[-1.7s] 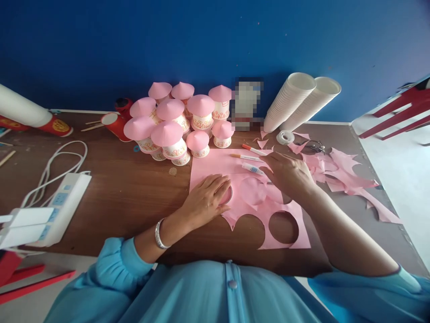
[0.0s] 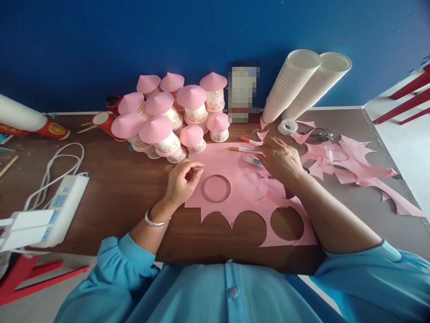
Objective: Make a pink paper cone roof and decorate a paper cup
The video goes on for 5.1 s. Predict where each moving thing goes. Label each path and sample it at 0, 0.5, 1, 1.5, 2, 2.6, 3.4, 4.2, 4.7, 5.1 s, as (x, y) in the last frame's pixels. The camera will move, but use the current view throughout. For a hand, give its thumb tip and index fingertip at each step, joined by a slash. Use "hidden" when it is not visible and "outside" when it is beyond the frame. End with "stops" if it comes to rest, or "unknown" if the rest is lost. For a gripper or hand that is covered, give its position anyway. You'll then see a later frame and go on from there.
white marker with brown tip: (249, 150) (248, 147) (231, 170) (235, 170) (234, 171) (242, 165) (242, 165) (226, 164) (199, 170) (197, 171)
brown marker cap: (233, 148) (233, 142) (210, 167) (213, 172) (213, 173) (197, 167) stops
left hand: (201, 169)/(202, 168) (201, 170)/(202, 168) (211, 174)/(211, 167) (215, 176)/(210, 172) (215, 177)/(211, 173) (198, 170)/(197, 168) (240, 243)/(237, 191) (236, 241)/(235, 187) stops
right hand: (259, 152)/(256, 153) (260, 149)/(256, 148) (234, 172)/(235, 170) (237, 169)/(233, 167) (237, 171)/(233, 168) (251, 161)/(249, 158) (243, 163)/(248, 162) (222, 161)/(233, 161) (195, 166)/(200, 165) (194, 168)/(200, 165)

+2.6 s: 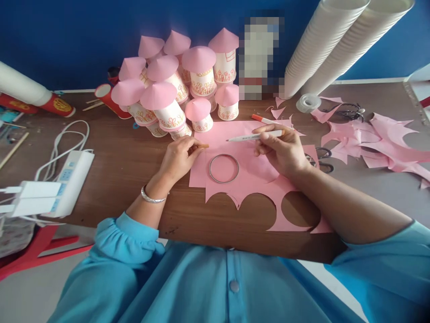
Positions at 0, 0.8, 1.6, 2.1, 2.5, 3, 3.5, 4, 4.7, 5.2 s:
white marker with brown tip: (254, 136) (254, 138) (237, 135) (205, 146) (203, 148) (227, 135) (250, 145) (258, 178) (244, 199) (242, 145)
left hand: (203, 148)/(202, 147) (247, 225)/(245, 170) (242, 223)/(243, 167) (244, 224)/(241, 168) (243, 223)/(241, 167) (241, 220)/(242, 168) (237, 216)/(245, 166) (238, 217)/(244, 166) (239, 215)/(243, 167) (239, 210)/(245, 166)
right hand: (265, 131)/(262, 131) (255, 136)/(260, 137) (231, 132)/(243, 135) (200, 144)/(205, 141) (199, 145)/(206, 140) (220, 133)/(229, 131) (244, 142)/(252, 147) (255, 176)/(255, 181) (248, 205)/(245, 211) (236, 176)/(232, 147)

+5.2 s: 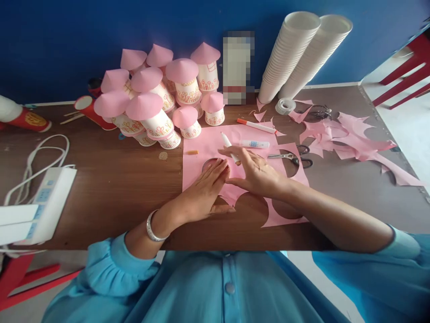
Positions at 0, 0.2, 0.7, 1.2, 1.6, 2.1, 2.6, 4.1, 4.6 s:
white marker with brown tip: (230, 148) (226, 149) (226, 151) (227, 152) (227, 154) (248, 183) (199, 204) (214, 203) (227, 205)
left hand: (233, 211)/(234, 168) (228, 202)/(233, 168) (219, 186)/(233, 166) (215, 178)/(220, 163) (216, 176)/(214, 171) (209, 176)/(214, 169) (209, 175)/(216, 167) (207, 174)/(212, 172) (208, 173)/(211, 172)
right hand: (227, 178)/(221, 151) (224, 181)/(218, 155) (223, 176)/(218, 157) (224, 175)/(220, 157) (222, 176)/(220, 159) (242, 195)/(232, 192) (206, 212)/(200, 213) (222, 212)/(218, 215) (234, 208)/(231, 212)

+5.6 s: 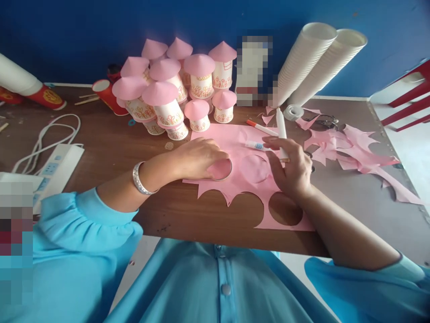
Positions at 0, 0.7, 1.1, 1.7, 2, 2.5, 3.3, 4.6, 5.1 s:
thin tape ring: (219, 168) (214, 154) (162, 156) (157, 151) stops
white marker with brown tip: (282, 133) (307, 133) (285, 130) (284, 153) (271, 153) (246, 154) (251, 156) (299, 119) (301, 125)
brown marker cap: hidden hidden (200, 144) (200, 145) (216, 152) (222, 165) (220, 169) (276, 121) (278, 122)
left hand: (219, 170)/(223, 165) (206, 164)/(217, 142) (162, 170)/(161, 144) (197, 145)/(199, 146) (217, 154)/(215, 151) (224, 167)/(227, 164) (222, 171)/(224, 170) (206, 147)/(209, 137) (207, 149)/(210, 141)
right hand: (272, 152)/(271, 142) (274, 150)/(271, 140) (266, 151)/(264, 139) (269, 157)/(261, 148) (264, 158)/(258, 158) (255, 164)/(249, 166) (252, 173)/(248, 169) (294, 126)/(289, 128) (279, 134)/(275, 128)

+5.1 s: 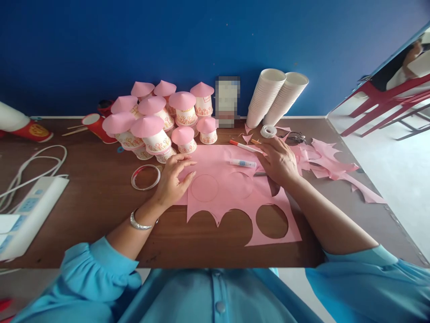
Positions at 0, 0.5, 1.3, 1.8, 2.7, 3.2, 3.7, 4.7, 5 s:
white glue stick with blue label: (242, 163) (248, 159) (262, 148) (264, 157) stops
black-handled scissors: (262, 174) (262, 174) (262, 174) (281, 179) (321, 173) (334, 170) (347, 166) (286, 148) (282, 152)
pink paper sheet with circular cutouts: (236, 196) (236, 196) (236, 196) (236, 196) (236, 196) (249, 192) (262, 187) (217, 188) (221, 194)
left hand: (194, 170)/(196, 163) (192, 170)/(195, 162) (195, 172)/(197, 163) (194, 171)/(196, 164) (197, 178)/(199, 166) (198, 180)/(200, 167) (195, 168)/(191, 167) (215, 147)/(213, 152) (251, 168)/(247, 158)
right hand: (257, 151)/(254, 146) (249, 159)/(249, 156) (263, 150)/(261, 142) (276, 168)/(273, 168) (338, 170)/(337, 176) unknown

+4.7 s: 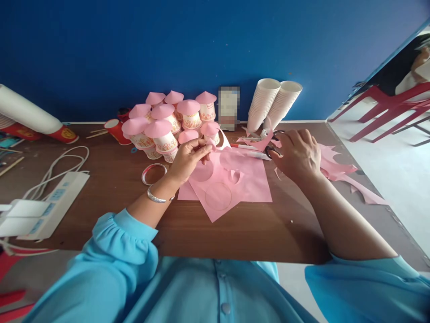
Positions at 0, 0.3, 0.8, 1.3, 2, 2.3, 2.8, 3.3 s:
black-handled scissors: (269, 144) (260, 146) (270, 149) (278, 143) (239, 171) (241, 173) (246, 172) (257, 166)
pink paper sheet with circular cutouts: (216, 184) (220, 189) (220, 187) (213, 179) (213, 179) (220, 184) (218, 179) (210, 176)
curved pink paper scrap: (259, 143) (251, 147) (261, 149) (278, 223) stops
left hand: (215, 147)/(213, 152) (246, 166)/(244, 158) (254, 157)/(248, 167) (247, 192)/(256, 183) (196, 188)/(194, 184) (207, 183)/(204, 185) (191, 171)/(202, 166) (203, 206)/(196, 180)
right hand: (271, 148)/(272, 141) (264, 154)/(265, 143) (277, 149)/(282, 142) (276, 153)/(278, 148) (240, 179)/(240, 175) (236, 182)/(238, 177) (233, 190)/(238, 180) (244, 180)/(245, 173)

